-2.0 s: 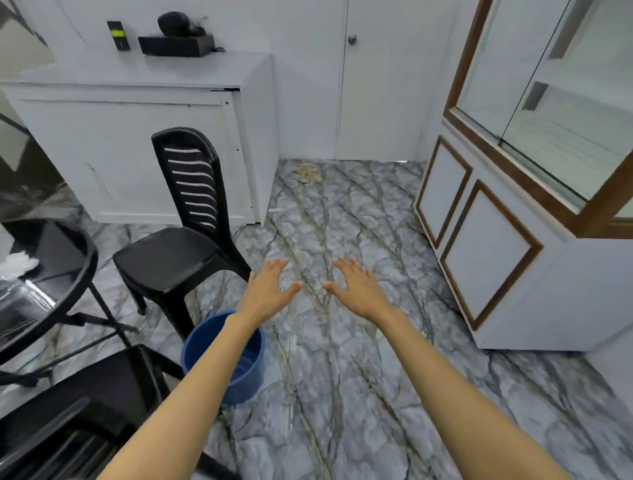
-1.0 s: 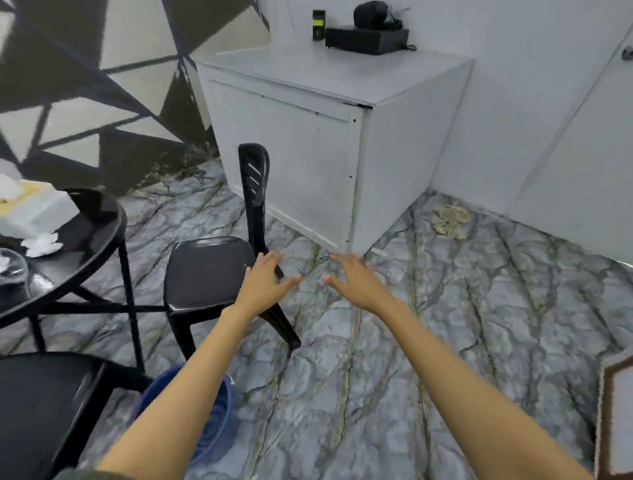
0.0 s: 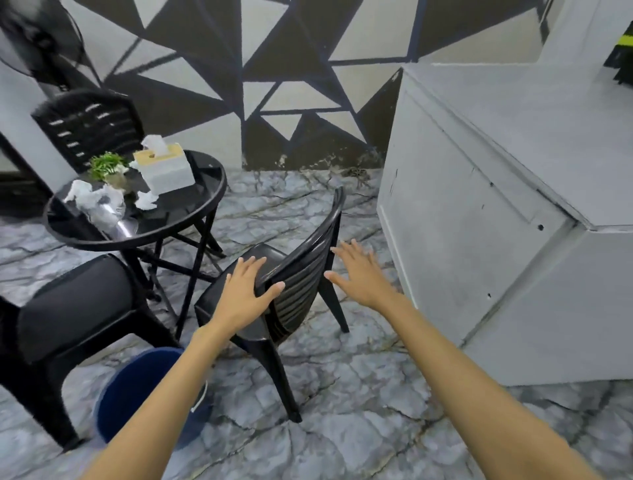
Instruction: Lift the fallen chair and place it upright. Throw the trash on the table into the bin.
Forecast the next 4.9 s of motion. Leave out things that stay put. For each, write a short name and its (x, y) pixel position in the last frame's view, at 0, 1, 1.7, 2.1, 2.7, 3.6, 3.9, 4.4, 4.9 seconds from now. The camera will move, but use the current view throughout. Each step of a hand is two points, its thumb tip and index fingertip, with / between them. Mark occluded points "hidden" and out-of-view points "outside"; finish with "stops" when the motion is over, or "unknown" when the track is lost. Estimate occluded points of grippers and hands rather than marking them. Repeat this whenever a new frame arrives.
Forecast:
black plastic chair: (285, 292) (278, 292) (273, 296) (274, 282) (272, 276) stops
left hand: (284, 280)/(266, 254) (308, 240)/(293, 251) (285, 250)/(267, 262) (283, 221)/(261, 236) (279, 216)/(263, 225) (289, 243)/(255, 245) (262, 288)/(224, 293) (143, 303)/(104, 297) (127, 238)/(103, 230)
right hand: (326, 269)/(333, 245) (351, 191)/(341, 192) (328, 184)/(337, 186) (328, 173)/(331, 177) (322, 168)/(326, 168) (334, 228)/(331, 228) (280, 273)/(271, 262) (165, 283)/(163, 264) (150, 222)/(155, 211)

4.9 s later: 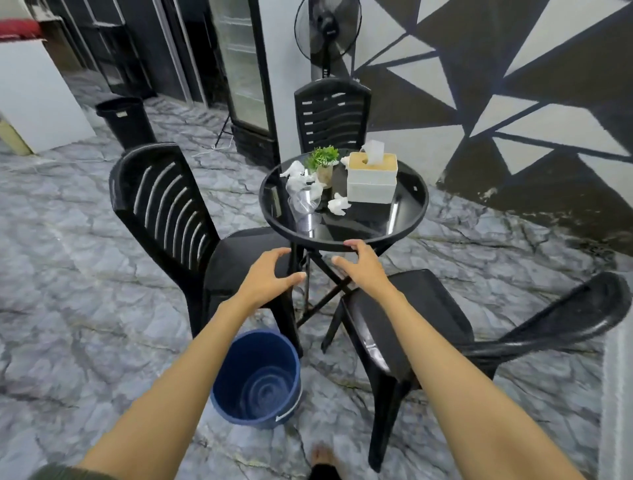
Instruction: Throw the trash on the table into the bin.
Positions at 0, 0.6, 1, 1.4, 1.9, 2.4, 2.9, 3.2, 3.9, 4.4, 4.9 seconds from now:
clear plastic cup: (305, 198) (305, 198) (305, 198) (302, 207) (293, 208) (238, 291) (249, 399) (260, 387) stops
crumpled white tissue: (338, 204) (338, 204) (338, 204) (333, 212) (326, 225) (275, 293) (273, 377) (280, 375) stops
left hand: (306, 272)/(290, 246) (310, 212)/(310, 181) (295, 206)/(311, 180) (291, 210)/(307, 187) (294, 211)/(289, 180) (243, 286)/(220, 259) (247, 372)/(225, 353) (242, 340)/(228, 324) (268, 194)/(260, 181) (293, 185)/(293, 175) (298, 193)/(297, 180)
right hand: (334, 256)/(344, 242) (334, 199)/(342, 191) (332, 209)/(341, 195) (326, 207)/(338, 192) (324, 212)/(321, 205) (264, 277)/(264, 273) (258, 365)/(261, 355) (256, 339)/(259, 332) (291, 190)/(299, 184) (309, 193)/(314, 180) (311, 195)/(312, 186)

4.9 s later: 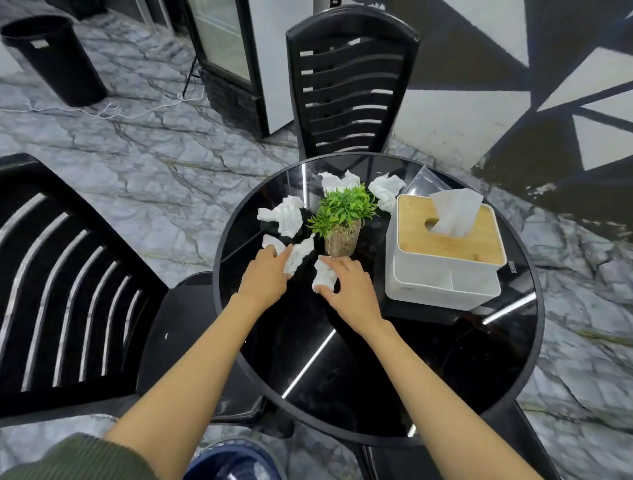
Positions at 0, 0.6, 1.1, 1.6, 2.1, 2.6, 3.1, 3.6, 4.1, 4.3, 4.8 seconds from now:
crumpled white tissue: (292, 252) (245, 308) (200, 466) outside stops
crumpled white tissue: (324, 275) (297, 350) outside outside stops
crumpled white tissue: (284, 215) (284, 215) (284, 215) (284, 215) (284, 215) (284, 215) (284, 215) (289, 217) (255, 202) (208, 262) outside
crumpled white tissue: (339, 182) (339, 182) (339, 182) (339, 182) (339, 182) (339, 182) (339, 182) (330, 194) (311, 131) (266, 202) outside
left hand: (290, 271)/(288, 238) (234, 349)/(235, 314) outside outside outside (258, 267)/(248, 235) (295, 200)/(285, 181) (287, 223)/(289, 208) (255, 209)/(250, 189) (214, 264)/(209, 234) outside
right hand: (316, 283)/(319, 258) (296, 348)/(296, 325) outside outside outside/(208, 466) (326, 243)/(334, 223) (330, 168)/(348, 157) (336, 204)/(337, 194) (307, 143)/(317, 135) (262, 223)/(275, 207) outside

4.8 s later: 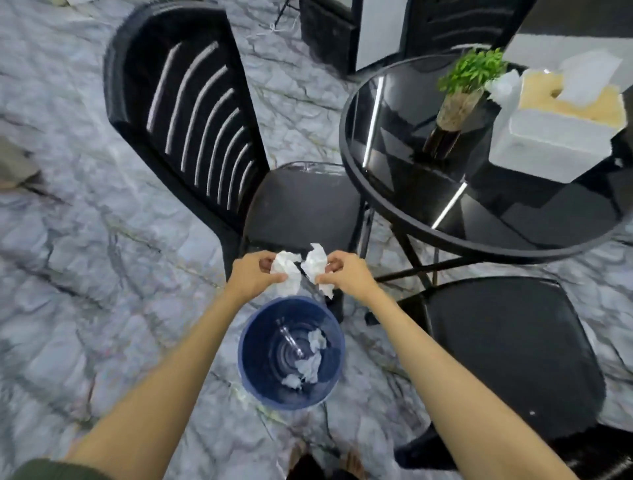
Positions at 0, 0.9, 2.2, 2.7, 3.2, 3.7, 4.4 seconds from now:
clear plastic cup: (566, 60) (566, 60) (566, 60) (569, 66) outside (382, 26) (304, 336)
crumpled white tissue: (286, 271) (277, 367) stops
crumpled white tissue: (503, 88) (503, 88) (503, 88) (496, 89) (472, 12) (305, 80) (273, 332)
left hand: (288, 280)/(280, 262) (285, 308)/(277, 285) (538, 40)/(531, 30) (492, 85)/(494, 79) (467, 13)/(462, 3) (299, 90)/(287, 76) (270, 341)/(261, 331)
right hand: (313, 281)/(322, 269) (301, 309)/(307, 293) (561, 62)/(576, 60) (550, 72)/(553, 74) outside (365, 34)/(380, 11) (297, 337)/(313, 314)

